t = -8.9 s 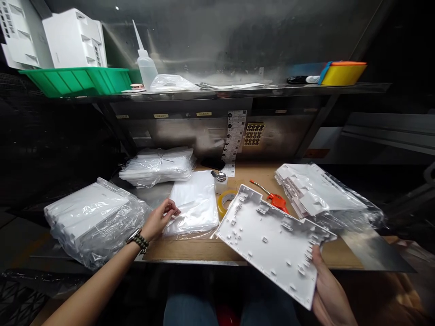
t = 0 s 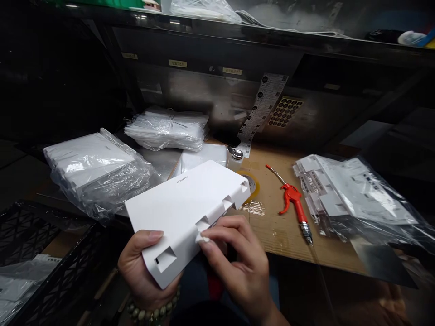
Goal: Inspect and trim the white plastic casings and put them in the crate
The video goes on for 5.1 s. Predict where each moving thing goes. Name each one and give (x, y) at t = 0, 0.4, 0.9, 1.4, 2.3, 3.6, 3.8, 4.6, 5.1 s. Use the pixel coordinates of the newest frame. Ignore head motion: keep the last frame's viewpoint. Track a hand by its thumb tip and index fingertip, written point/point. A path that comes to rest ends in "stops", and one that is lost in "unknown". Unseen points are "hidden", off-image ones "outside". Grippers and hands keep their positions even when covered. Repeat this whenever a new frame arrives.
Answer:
white plastic casing: (187, 213) (197, 205) (188, 207) (193, 207) (198, 208) (202, 229) (214, 223) (239, 220) (246, 218)
small white wiping pad: (203, 240) (216, 225) (172, 259) (166, 254) (261, 228) (273, 215) (287, 214) (299, 211) (316, 221)
left hand: (158, 228)/(150, 196) (160, 213)/(164, 187) (168, 217)/(179, 192) unknown
right hand: (214, 238)/(210, 231) (218, 231)/(218, 218) (181, 256)/(175, 254) (173, 266)/(161, 258) (257, 232)/(259, 225) (276, 216)/(268, 212) (286, 218)/(279, 213) (309, 209)/(292, 212) (326, 220)/(310, 210)

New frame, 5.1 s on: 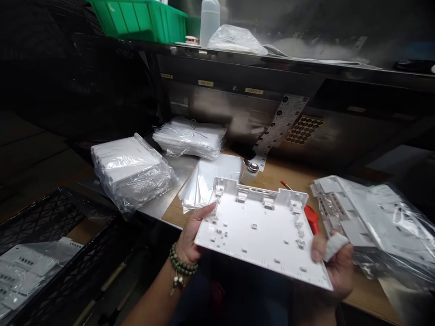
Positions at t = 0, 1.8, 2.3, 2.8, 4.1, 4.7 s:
white plastic casing: (260, 231) (196, 213) (207, 227) (218, 242) (200, 227) (199, 229)
small white wiping pad: (335, 245) (282, 236) (302, 212) (289, 205) (259, 195) hidden
left hand: (217, 204)/(236, 206) (161, 203)/(166, 187) unknown
right hand: (347, 245)/(329, 233) (280, 243)/(280, 236) (302, 217)/(303, 212) (292, 208)/(293, 204) (256, 191)/(262, 191) (296, 212)/(312, 211)

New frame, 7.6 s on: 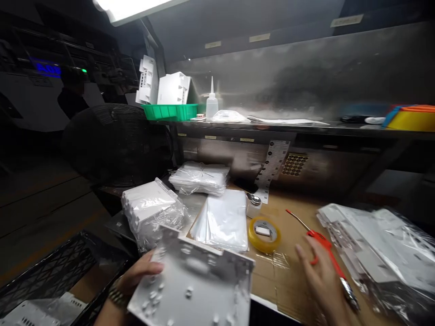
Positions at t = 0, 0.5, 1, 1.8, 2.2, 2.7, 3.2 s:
white plastic casing: (194, 285) (315, 290) (321, 293) (319, 299) (306, 294) (286, 297) (275, 296)
left hand: (161, 270)/(179, 259) (236, 253)/(238, 238) (214, 235)/(214, 231) (215, 229)/(212, 220) (214, 222)/(210, 220) (217, 218)/(213, 219) (221, 218)/(218, 217)
right hand: (297, 251)/(300, 238) (381, 315)/(355, 298) (382, 316)/(357, 301) (368, 318)/(353, 308) (354, 312)/(340, 302) (330, 302)/(314, 294) (318, 294)/(298, 285)

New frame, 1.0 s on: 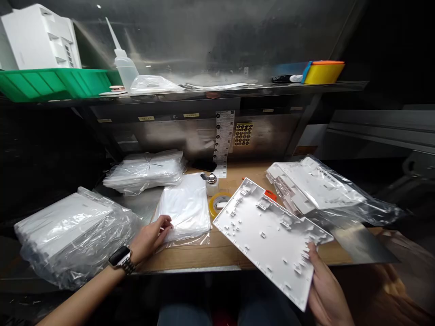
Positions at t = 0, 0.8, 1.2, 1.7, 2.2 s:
white plastic casing: (270, 240) (269, 244) (260, 244) (246, 254) (236, 260)
left hand: (171, 229)/(172, 224) (170, 223)/(167, 215) (168, 216)/(165, 215) (173, 210)/(170, 212) (178, 208)/(175, 208)
right hand: (306, 241)/(293, 234) (299, 245)/(291, 240) (291, 244)/(283, 239) (275, 245)/(266, 242) (266, 244)/(254, 241)

